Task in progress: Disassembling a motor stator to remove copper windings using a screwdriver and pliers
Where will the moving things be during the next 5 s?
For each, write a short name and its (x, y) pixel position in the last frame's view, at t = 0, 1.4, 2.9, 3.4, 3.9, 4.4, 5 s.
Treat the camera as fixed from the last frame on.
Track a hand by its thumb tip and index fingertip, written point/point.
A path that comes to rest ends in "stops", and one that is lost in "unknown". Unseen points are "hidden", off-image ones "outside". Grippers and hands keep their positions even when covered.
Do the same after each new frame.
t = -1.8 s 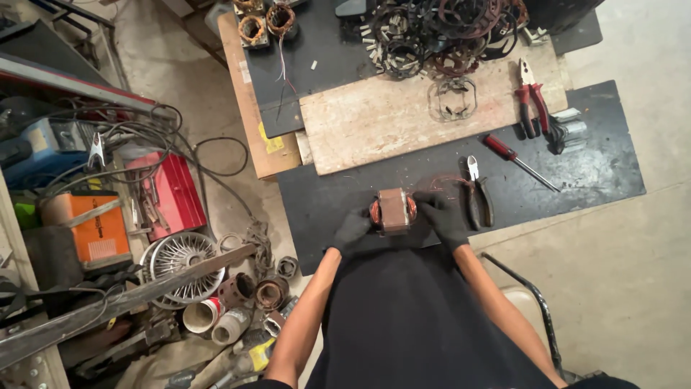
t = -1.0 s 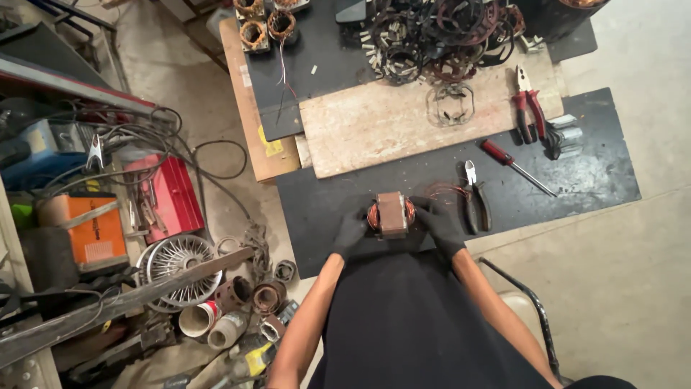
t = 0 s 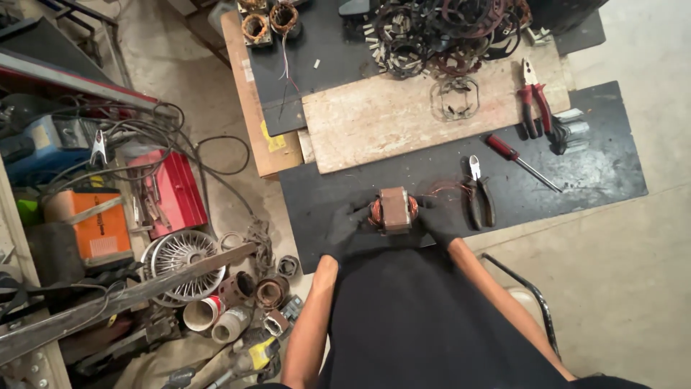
coil of copper wire: hidden hidden hidden hidden (419, 200) (432, 192) (431, 205)
left hand: (376, 202)/(376, 199) (372, 204)/(372, 202) (372, 208)/(378, 209) (378, 218)/(379, 209) (391, 206)/(386, 202) (381, 207)/(377, 209) (420, 213)/(413, 200)
right hand: (408, 204)/(406, 201) (405, 205)/(404, 200) (412, 199)/(409, 194) (417, 201)/(417, 193) (416, 199)/(418, 195) (444, 187)/(446, 185) (490, 183)/(508, 148)

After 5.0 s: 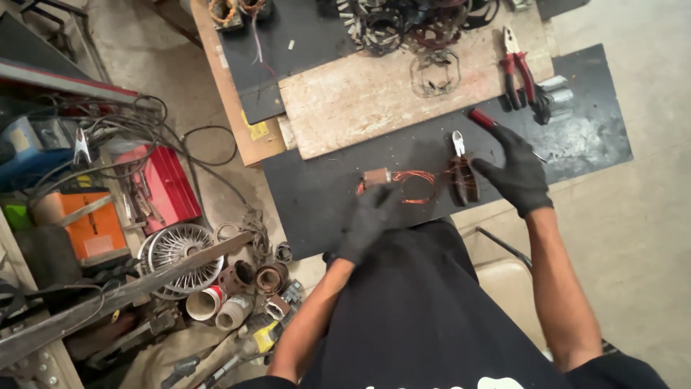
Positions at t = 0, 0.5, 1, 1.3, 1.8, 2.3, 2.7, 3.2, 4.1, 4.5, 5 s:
coil of copper wire: (415, 186) (418, 176) (466, 160) (462, 163) (471, 143) (447, 171) (456, 176) (449, 180) (445, 158) (454, 156) (466, 163)
left hand: (404, 195)/(396, 181) (418, 181)/(413, 184) (503, 158)/(475, 169) (504, 150)/(481, 154) (485, 133)/(477, 148) (438, 151)/(446, 156) (432, 155)/(444, 167) (424, 162)/(432, 175) (434, 143)/(438, 170) (478, 144)/(466, 138) (478, 140)/(471, 144)
right hand: (471, 158)/(487, 121) (452, 179)/(460, 163) (483, 154)/(475, 153) (479, 142)/(472, 142) (490, 141)/(476, 146) (514, 122)/(505, 113) (438, 157)/(428, 148) (442, 172)/(438, 169) (429, 153)/(433, 151) (469, 137)/(462, 150) (463, 149)/(457, 144)

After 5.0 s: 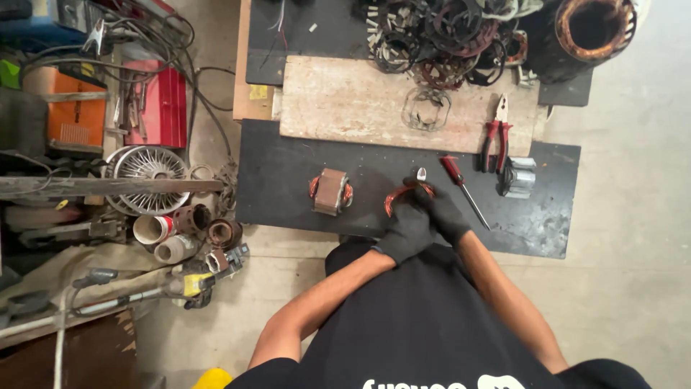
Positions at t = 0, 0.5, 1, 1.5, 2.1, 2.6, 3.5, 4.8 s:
left hand: (419, 180)/(412, 181) (378, 164)/(379, 171) (375, 167)/(388, 187) (377, 172)/(387, 185) (374, 168)/(383, 178) (371, 166)/(380, 177) (368, 164)/(381, 178) (375, 172)/(379, 187)
right hand: (408, 183)/(410, 178) (402, 171)/(402, 161) (407, 178)/(408, 167) (400, 178)/(401, 183) (410, 166)/(405, 175) (443, 175)/(454, 170) (407, 194)/(403, 179) (406, 188)/(406, 180)

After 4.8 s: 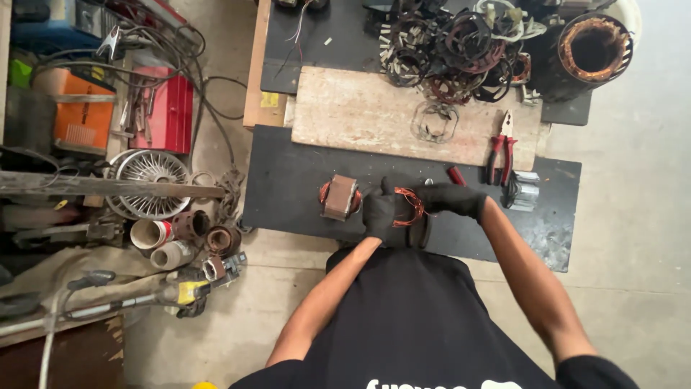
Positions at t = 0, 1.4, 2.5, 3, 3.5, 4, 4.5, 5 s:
right hand: (418, 194)/(417, 188) (404, 195)/(399, 193) (411, 208)/(411, 211) (407, 206)/(399, 206) (411, 198)/(408, 200) (419, 216)/(423, 202) (442, 221)/(440, 224) (413, 213)/(410, 200)

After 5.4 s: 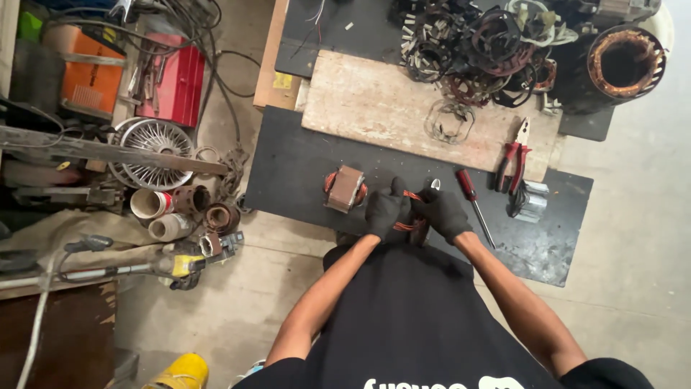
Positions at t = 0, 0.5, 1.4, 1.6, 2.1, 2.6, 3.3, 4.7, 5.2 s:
coil of copper wire: (408, 211) (408, 216) (410, 220) (411, 216) (413, 217) (417, 211) (410, 219) (416, 223) (413, 206)
left hand: (398, 181)/(397, 194) (398, 186)/(399, 202) (402, 215)/(395, 194) (400, 186)/(391, 199) (399, 183)/(397, 200) (400, 189)/(400, 198) (401, 185)/(398, 199) (404, 189)/(401, 203) (395, 176)/(401, 191)
right hand: (410, 206)/(414, 200) (407, 207)/(408, 205) (419, 204)/(415, 202) (420, 201)/(425, 197) (442, 190)/(445, 201) (402, 223)/(408, 226) (409, 211)/(412, 210) (429, 212)/(427, 209) (427, 195)/(422, 195)

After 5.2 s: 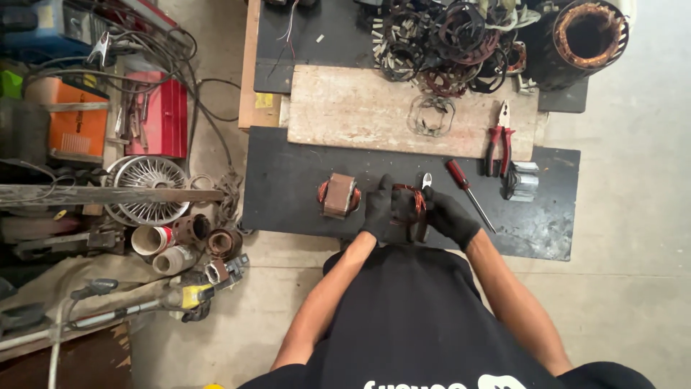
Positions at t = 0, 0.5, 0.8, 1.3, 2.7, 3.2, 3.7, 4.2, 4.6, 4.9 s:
coil of copper wire: (408, 204) (408, 206) (409, 207) (417, 208) (418, 192) (410, 196) (406, 209) (407, 216) (408, 188) (408, 187)
left hand: (386, 178)/(394, 192) (381, 177)/(389, 192) (384, 181)/(394, 193) (391, 195)/(391, 184) (416, 181)/(409, 179) (410, 182)/(399, 183) (390, 185)/(396, 187) (403, 197)/(403, 202) (412, 185)/(405, 185) (397, 175)/(398, 178)
right hand: (420, 192)/(415, 192) (427, 192)/(426, 194) (415, 212)/(417, 212) (429, 203)/(430, 202) (423, 185)/(424, 197) (416, 188)/(422, 191) (423, 202)/(414, 201) (415, 198)/(414, 195) (447, 197)/(453, 190) (428, 194)/(437, 176)

